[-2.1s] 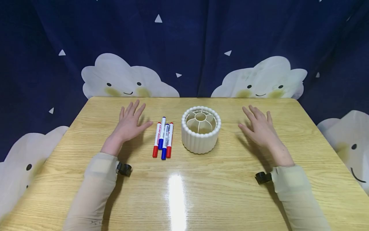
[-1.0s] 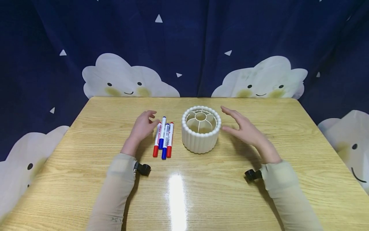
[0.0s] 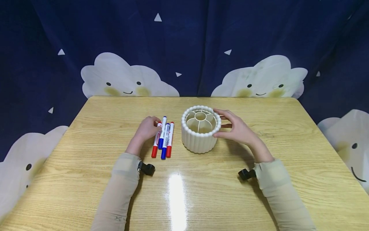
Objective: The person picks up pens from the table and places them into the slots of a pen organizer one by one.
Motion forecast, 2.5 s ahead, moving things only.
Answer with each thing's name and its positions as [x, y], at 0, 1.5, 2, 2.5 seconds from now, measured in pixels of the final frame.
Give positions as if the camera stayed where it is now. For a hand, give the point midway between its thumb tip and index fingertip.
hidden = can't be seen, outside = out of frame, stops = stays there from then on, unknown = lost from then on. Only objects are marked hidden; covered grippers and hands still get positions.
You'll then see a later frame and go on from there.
red-capped white marker: [157, 140] [161, 110] [167, 99] [174, 91]
left hand: [162, 124] [158, 93] [161, 84] [166, 76]

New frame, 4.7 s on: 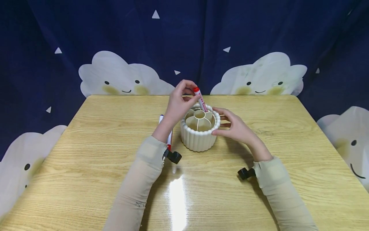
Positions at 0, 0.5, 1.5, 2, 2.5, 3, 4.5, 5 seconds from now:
blue-capped white marker: [161, 120] [161, 120] [161, 120] [161, 120] [161, 120] [161, 120] [161, 129] [163, 125]
left hand: [200, 92] [204, 99] [196, 102] [182, 104] [170, 107] [168, 114] [165, 113] [166, 108]

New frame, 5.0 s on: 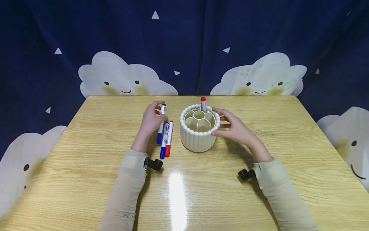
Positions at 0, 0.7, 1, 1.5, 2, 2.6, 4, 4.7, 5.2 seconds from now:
blue-capped white marker: [161, 124] [166, 120] [167, 117] [167, 110] [163, 102] [168, 91] [187, 97] [189, 102] [190, 105]
left hand: [166, 108] [166, 104] [166, 102] [164, 95] [155, 90] [159, 79] [183, 87] [188, 96] [191, 100]

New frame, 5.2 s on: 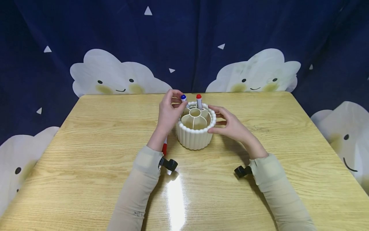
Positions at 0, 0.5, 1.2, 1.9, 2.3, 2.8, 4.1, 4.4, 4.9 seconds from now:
blue-capped white marker: [161, 139] [161, 139] [161, 139] [161, 139] [161, 139] [160, 140] [158, 130] [158, 127] [159, 120]
left hand: [186, 98] [186, 100] [167, 104] [165, 119] [166, 122] [166, 123] [163, 111] [163, 108] [162, 100]

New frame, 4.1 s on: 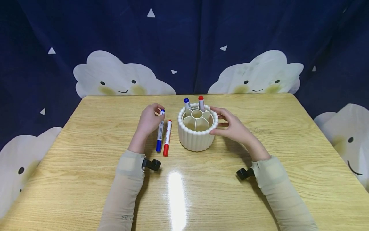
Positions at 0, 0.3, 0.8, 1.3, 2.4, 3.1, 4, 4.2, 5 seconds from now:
blue-capped white marker: [160, 131] [161, 128] [162, 121] [164, 114] [175, 97] [178, 104] [184, 112] stops
left hand: [166, 112] [165, 109] [164, 101] [165, 93] [171, 79] [175, 91] [185, 108] [185, 108] [174, 114]

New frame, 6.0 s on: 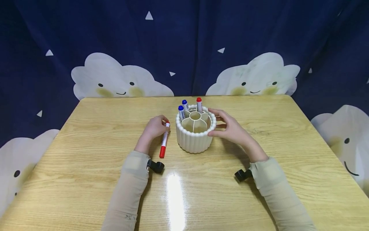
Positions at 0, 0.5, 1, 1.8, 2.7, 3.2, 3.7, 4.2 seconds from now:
red-capped white marker: [165, 140] [163, 136] [163, 129] [167, 123] [170, 118] [172, 110] [179, 109] [183, 116]
left hand: [170, 125] [169, 120] [167, 113] [170, 104] [170, 98] [167, 92] [172, 95] [181, 104]

